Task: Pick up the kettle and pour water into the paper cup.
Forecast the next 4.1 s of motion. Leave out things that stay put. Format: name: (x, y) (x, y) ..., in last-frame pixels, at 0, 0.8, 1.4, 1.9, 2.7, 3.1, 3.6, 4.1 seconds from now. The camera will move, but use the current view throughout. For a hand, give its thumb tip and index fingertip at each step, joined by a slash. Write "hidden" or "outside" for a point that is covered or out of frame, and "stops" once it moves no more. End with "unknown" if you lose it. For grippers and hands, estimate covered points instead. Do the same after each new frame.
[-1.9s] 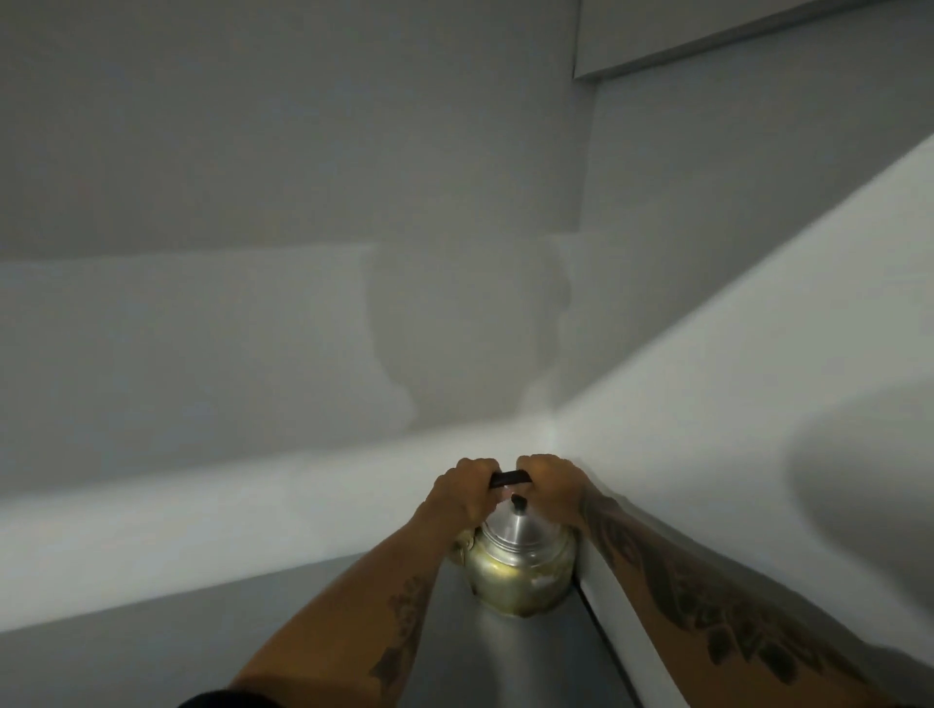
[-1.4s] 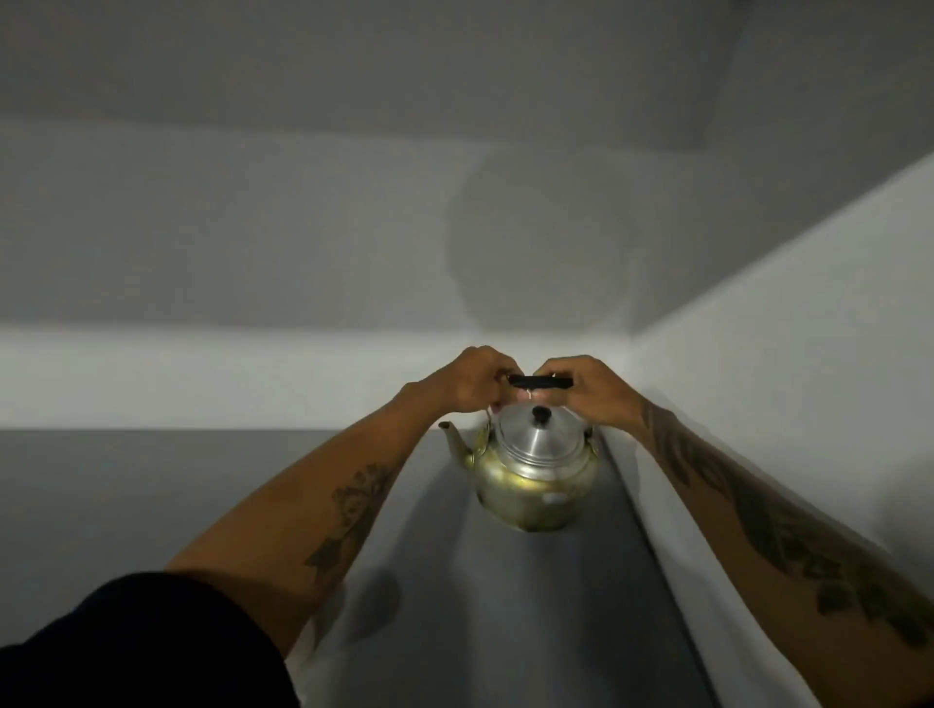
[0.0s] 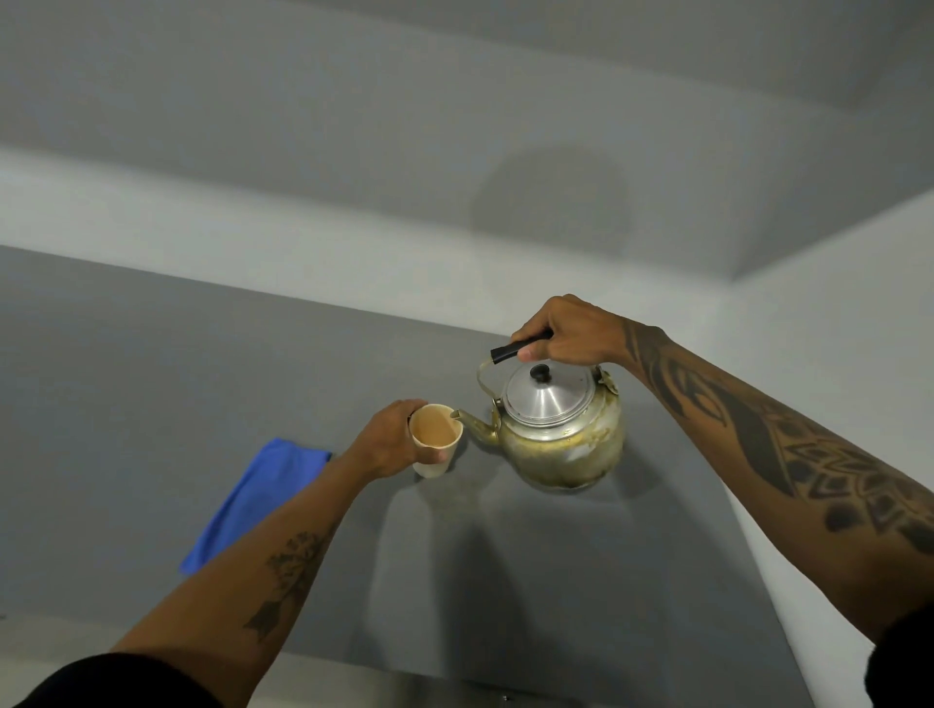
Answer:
metal kettle with black handle: (559, 429) (576, 421) hidden hidden (585, 411) (576, 420) (554, 434) (570, 429)
left hand: (449, 457)/(434, 412) (445, 460)/(436, 414) (443, 461)/(436, 415) (444, 461)/(436, 415) (442, 462)/(435, 416) (440, 460)/(435, 416) (443, 461)/(433, 414) (540, 369)/(542, 308)

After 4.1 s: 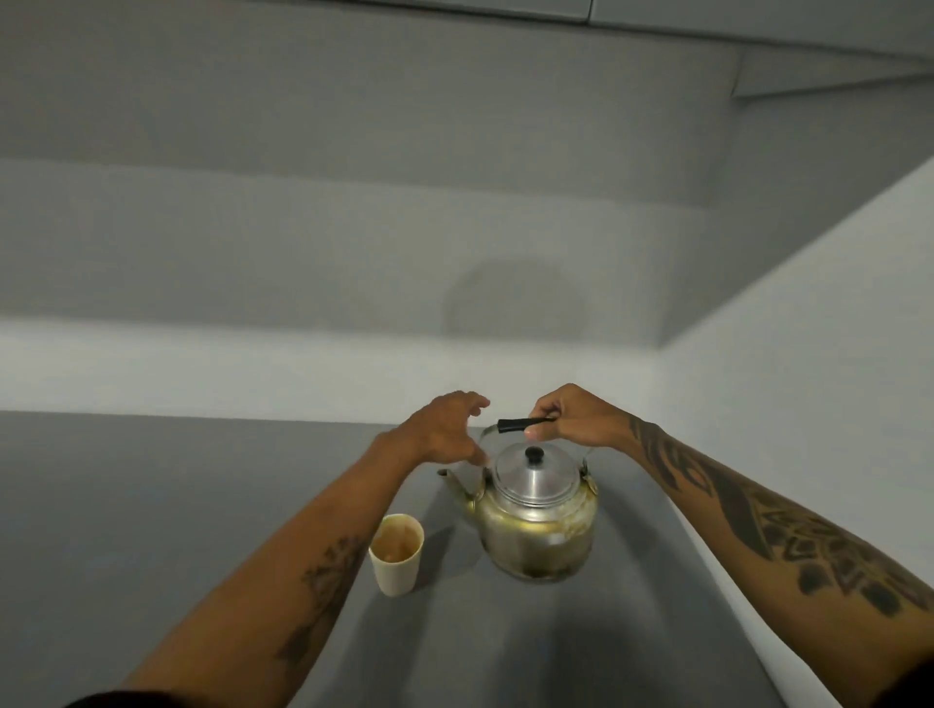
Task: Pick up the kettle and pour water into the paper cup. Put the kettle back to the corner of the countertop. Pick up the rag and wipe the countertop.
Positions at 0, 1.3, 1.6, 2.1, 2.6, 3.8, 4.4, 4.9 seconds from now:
metal kettle with black handle: (536, 517) (611, 450) (612, 445) stops
blue rag: hidden hidden hidden hidden hidden (212, 668) (187, 675) (414, 642)
left hand: (491, 463)/(487, 403) (613, 390)/(612, 387) (617, 388)/(616, 384) (620, 387)/(618, 381) (598, 387)/(592, 349) (227, 686)/(188, 651) (231, 696)/(166, 651) (417, 703)/(408, 656)
right hand: (530, 435)/(531, 435) (626, 393)/(620, 390) (632, 393)/(627, 389) (634, 392)/(629, 384) (621, 378)/(620, 351) (231, 639)/(239, 593) (198, 629)/(197, 614) (442, 582)/(423, 567)

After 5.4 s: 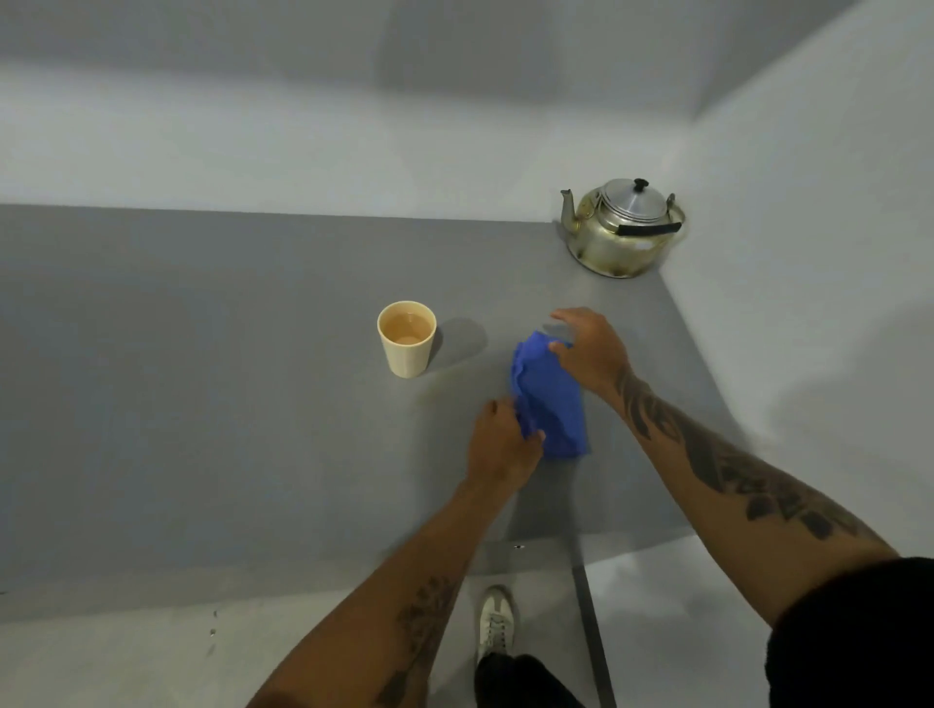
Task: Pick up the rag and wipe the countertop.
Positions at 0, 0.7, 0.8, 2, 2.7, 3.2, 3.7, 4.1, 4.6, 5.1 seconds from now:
blue rag: (549, 397) (456, 413) (451, 445) (385, 456) (501, 387) (493, 385) (432, 436) (496, 400) (509, 381) (517, 372)
left hand: (540, 433)/(518, 409) (342, 433)/(330, 402) (341, 434)/(329, 402) (319, 424)/(322, 400) (338, 431)/(322, 397) (341, 433)/(323, 397) (341, 435)/(322, 399) (341, 436)/(322, 397) (481, 412)/(473, 387) (521, 386)/(501, 366)
right hand: (559, 350)/(557, 325) (445, 416)/(450, 383) (446, 452)/(441, 412) (379, 464)/(376, 419) (483, 392)/(495, 362) (471, 391)/(477, 361) (408, 447)/(411, 411) (475, 412)/(479, 376) (488, 352)/(493, 326) (503, 341)/(500, 317)

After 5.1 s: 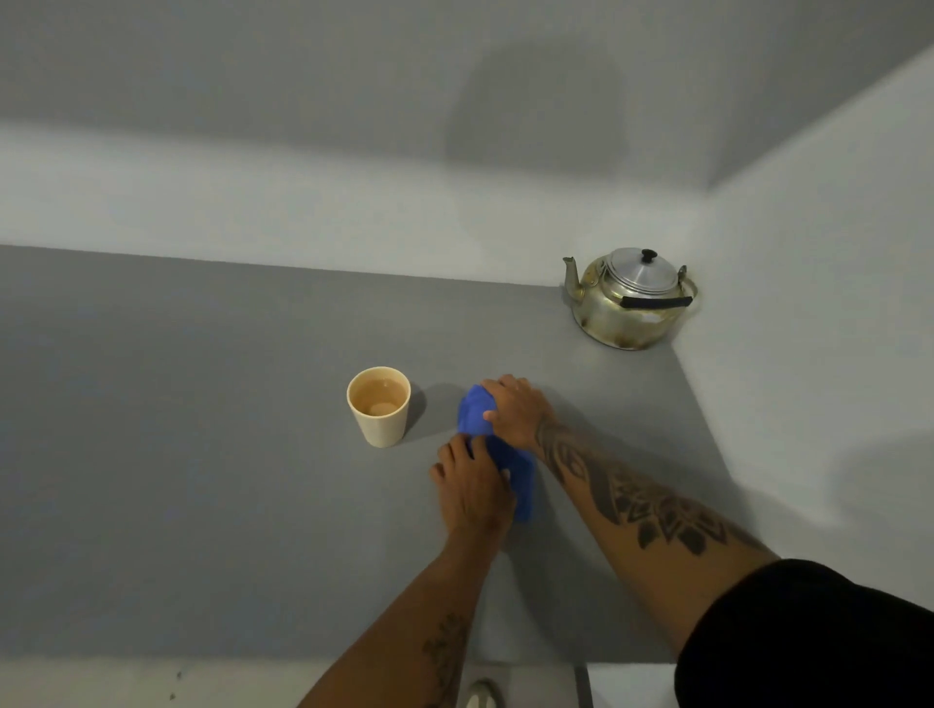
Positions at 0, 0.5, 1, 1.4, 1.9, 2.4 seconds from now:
blue rag: (499, 451) (502, 449) (441, 447) (237, 496) (220, 496) (231, 493)
left hand: (501, 468)/(483, 443) (510, 474)/(449, 436) (439, 481)/(422, 467) (256, 532)/(223, 533) (203, 540)/(171, 515) (191, 495)/(167, 473)
right hand: (489, 413)/(489, 386) (486, 408)/(487, 400) (440, 403)/(451, 392) (262, 427)/(244, 428) (242, 424)/(233, 410) (232, 379)/(241, 348)

